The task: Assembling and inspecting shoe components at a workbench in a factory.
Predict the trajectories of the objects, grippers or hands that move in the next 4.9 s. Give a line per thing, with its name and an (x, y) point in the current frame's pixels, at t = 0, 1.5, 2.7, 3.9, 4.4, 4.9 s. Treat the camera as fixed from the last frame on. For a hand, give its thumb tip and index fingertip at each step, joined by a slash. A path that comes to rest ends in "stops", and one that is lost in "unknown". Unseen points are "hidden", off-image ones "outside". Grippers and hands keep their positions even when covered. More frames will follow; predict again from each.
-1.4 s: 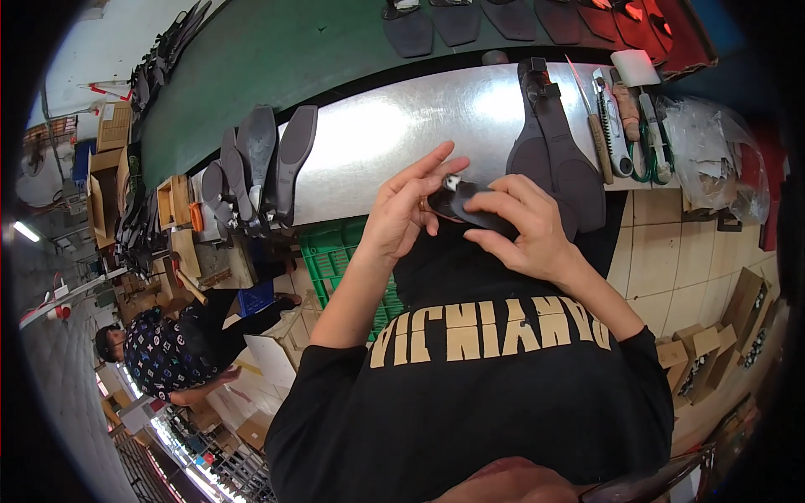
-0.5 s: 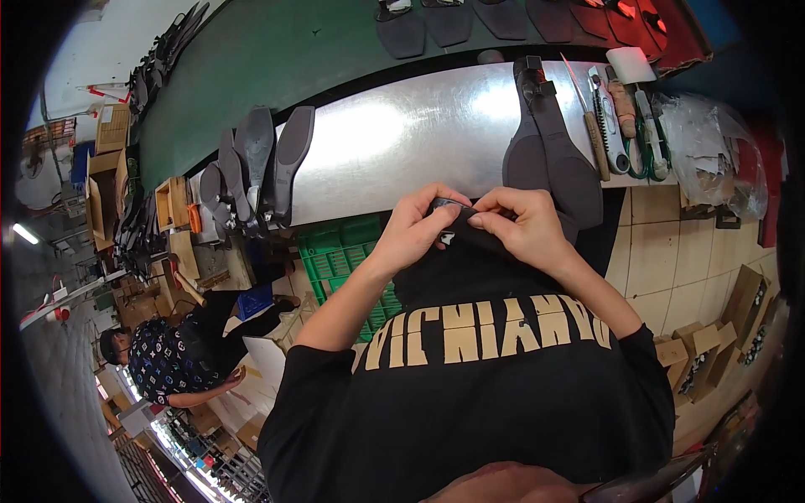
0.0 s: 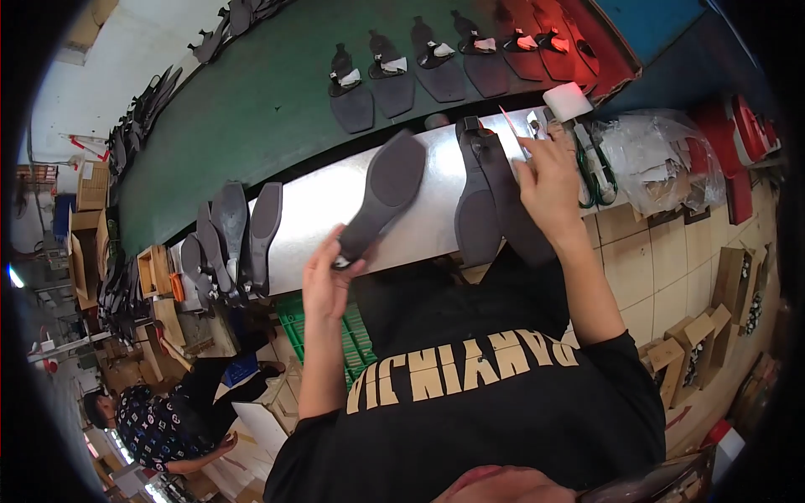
black shoe sole with heel: (382, 199) (439, 192) (332, 191) hidden hidden hidden
black shoe sole with heel: (513, 204) (513, 204) (513, 204) (465, 207) (424, 273) (432, 270)
wooden-handled awl: (522, 146) (436, 244) (397, 307) (518, 173) (465, 205) (452, 214)
left hand: (336, 245)/(344, 232) (313, 232)/(384, 236) (335, 212)/(369, 217) (307, 219)/(324, 180) (414, 200)/(434, 196) (434, 280)/(440, 242)
right hand: (522, 161)/(523, 142) (441, 251)/(426, 259) (407, 311)/(405, 307) (497, 186)/(511, 155) (443, 227)/(451, 211) (440, 220)/(439, 231)

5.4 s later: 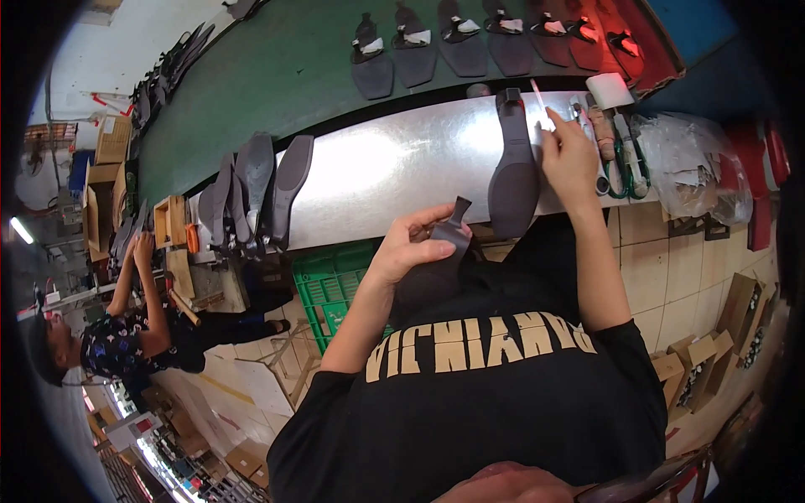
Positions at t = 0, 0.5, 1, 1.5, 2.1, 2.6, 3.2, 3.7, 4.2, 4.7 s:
black shoe sole with heel: (447, 239) (410, 252) (382, 240) (406, 246) (421, 260) (421, 261) (415, 265) (407, 268) (406, 275) (405, 277)
wooden-handled awl: (550, 126) (543, 150) stops
silver utility knife: (585, 128) (585, 128) (551, 139) (486, 199) (452, 247) (454, 248) (452, 253) (447, 256) (445, 263) (442, 267)
left hand: (446, 250)/(460, 211) (423, 276)/(431, 229) (412, 251)/(398, 224) (434, 260)/(424, 236) (447, 278)/(432, 248) (447, 280)/(430, 250) (438, 286)/(427, 260) (430, 287)/(422, 266) (428, 295)/(419, 275) (426, 291)/(420, 277)
right hand: (546, 134)/(546, 114) (566, 136)/(575, 104) (563, 141)/(566, 113) (514, 217)/(499, 181) (461, 267)/(442, 225) (460, 269)/(441, 226) (458, 274)/(439, 237) (451, 275)/(429, 238) stops

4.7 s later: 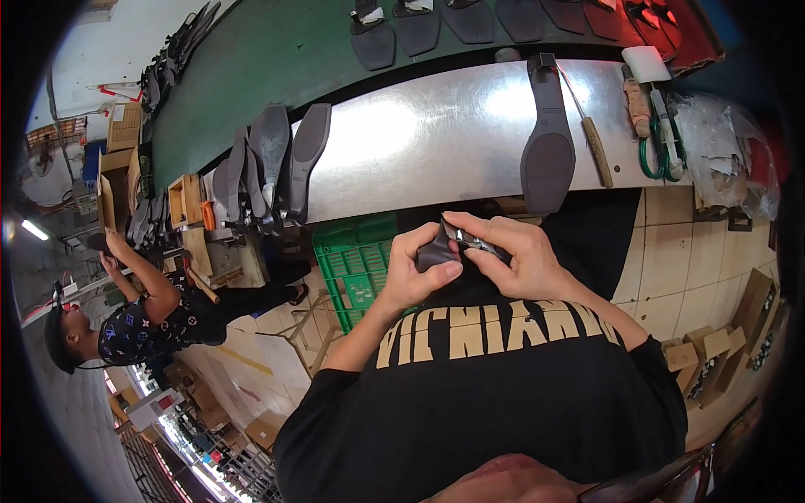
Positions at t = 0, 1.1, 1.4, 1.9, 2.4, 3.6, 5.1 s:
black shoe sole with heel: (435, 253) (431, 245) (432, 236) (198, 165) hidden hidden hidden
black shoe outsole: hidden hidden hidden hidden hidden (526, 162) (502, 204)
black shoe heel piece: hidden hidden hidden hidden hidden (459, 172) (456, 193)
silver utility knife: (477, 244) (614, 96) (602, 94) (621, 115) stops
left hand: (457, 268)/(451, 252) (450, 252)/(445, 250) (455, 247)/(447, 235) (192, 215)/(191, 216) (253, 107)/(229, 109) (452, 181)/(451, 150) (452, 206)/(453, 173)
right hand: (481, 254)/(458, 214) (606, 93)/(614, 58) (604, 83)/(613, 56) (549, 122)/(561, 134) (545, 131)/(546, 125) (517, 194)/(547, 162) (509, 222)/(494, 177)

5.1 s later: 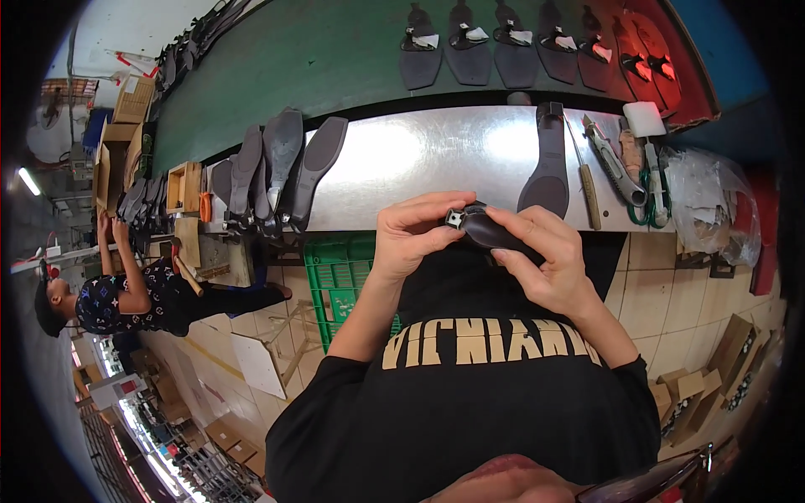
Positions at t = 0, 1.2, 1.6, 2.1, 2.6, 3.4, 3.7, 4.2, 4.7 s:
black shoe outsole: (501, 234) (500, 234) (505, 242) (508, 240) (509, 246) (515, 246) (505, 234) (467, 164) (514, 154)
black shoe heel piece: (460, 220) (473, 217) (473, 220) (471, 217) (466, 246) (460, 251) (452, 244) (423, 222) (454, 234)
wooden-handled awl: (582, 167) (582, 167) (582, 167) (582, 167) (582, 167) (582, 167) (582, 167) (607, 151) (493, 229)
left hand: (455, 232)/(461, 202) (458, 227)/(476, 197) (463, 229)/(474, 199) (463, 226)/(472, 198) (462, 233)/(479, 218) (476, 234)/(476, 232) (453, 222)/(450, 222) (417, 194)/(432, 190) (454, 186)/(465, 196)
right hand: (505, 251)/(498, 209) (499, 244)/(495, 227) (493, 259)/(494, 239) (492, 251)/(496, 238) (504, 246)/(504, 234) (496, 241)/(504, 235) (509, 219)/(513, 205) (594, 181)/(596, 152) (496, 242)/(488, 208)

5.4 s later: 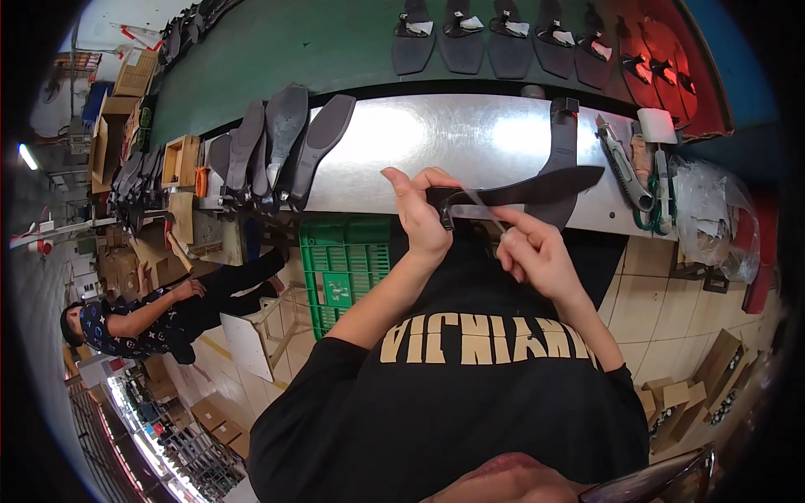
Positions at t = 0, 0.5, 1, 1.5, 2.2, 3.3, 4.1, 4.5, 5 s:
black shoe outsole: (522, 190) (531, 185) (422, 108) (415, 94) hidden hidden hidden hidden hidden
black shoe heel piece: (444, 210) (438, 202) (461, 212) (430, 191) hidden hidden hidden hidden hidden
black shoe outsole: hidden hidden hidden hidden hidden (529, 195) (518, 225) (516, 228) (521, 231)
black shoe heel piece: hidden hidden hidden hidden hidden (479, 175) (462, 196) (463, 200) (468, 211)
wooden-handled awl: (501, 228) (469, 256) (492, 222) (483, 229) (603, 146) hidden (606, 168) stops
left hand: (383, 174)/(457, 196) (366, 166)/(445, 181) (434, 156)/(458, 176) (396, 135)/(421, 160) (261, 95)/(251, 90) (466, 173)/(473, 146) (463, 210)/(470, 178) (464, 214)/(471, 185) (460, 226)/(471, 195)
right hand: (506, 236)/(493, 230) (484, 257)/(474, 246) (494, 230)/(497, 228) (496, 237)/(493, 233) (603, 172)/(604, 149) (583, 184)/(564, 149) (515, 247)/(521, 203) (513, 248)/(516, 205) (510, 252)/(508, 205)

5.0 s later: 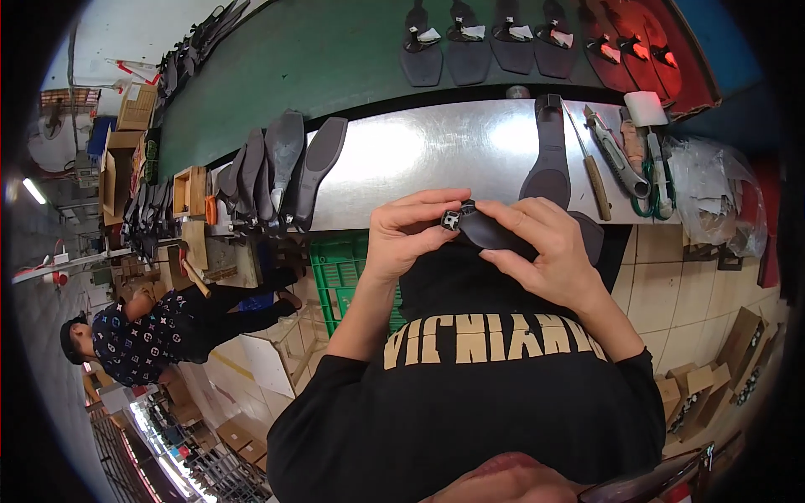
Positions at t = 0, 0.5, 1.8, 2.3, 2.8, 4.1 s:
black shoe outsole: (509, 233) (508, 238) (508, 238) (508, 240) (514, 244) (464, 137)
black shoe heel piece: (455, 219) (455, 225) (471, 214) (462, 226) (466, 244) (424, 202)
left hand: (450, 234)/(457, 204) (444, 239)/(454, 208) (456, 228)/(473, 198) (452, 203)/(468, 191) (464, 218)/(481, 225) (418, 171)/(431, 173)
right hand: (501, 254)/(493, 210) (491, 253)/(487, 213) (490, 258)/(493, 238) (491, 250)/(493, 234) (494, 240)/(505, 241) (580, 182)/(581, 155)

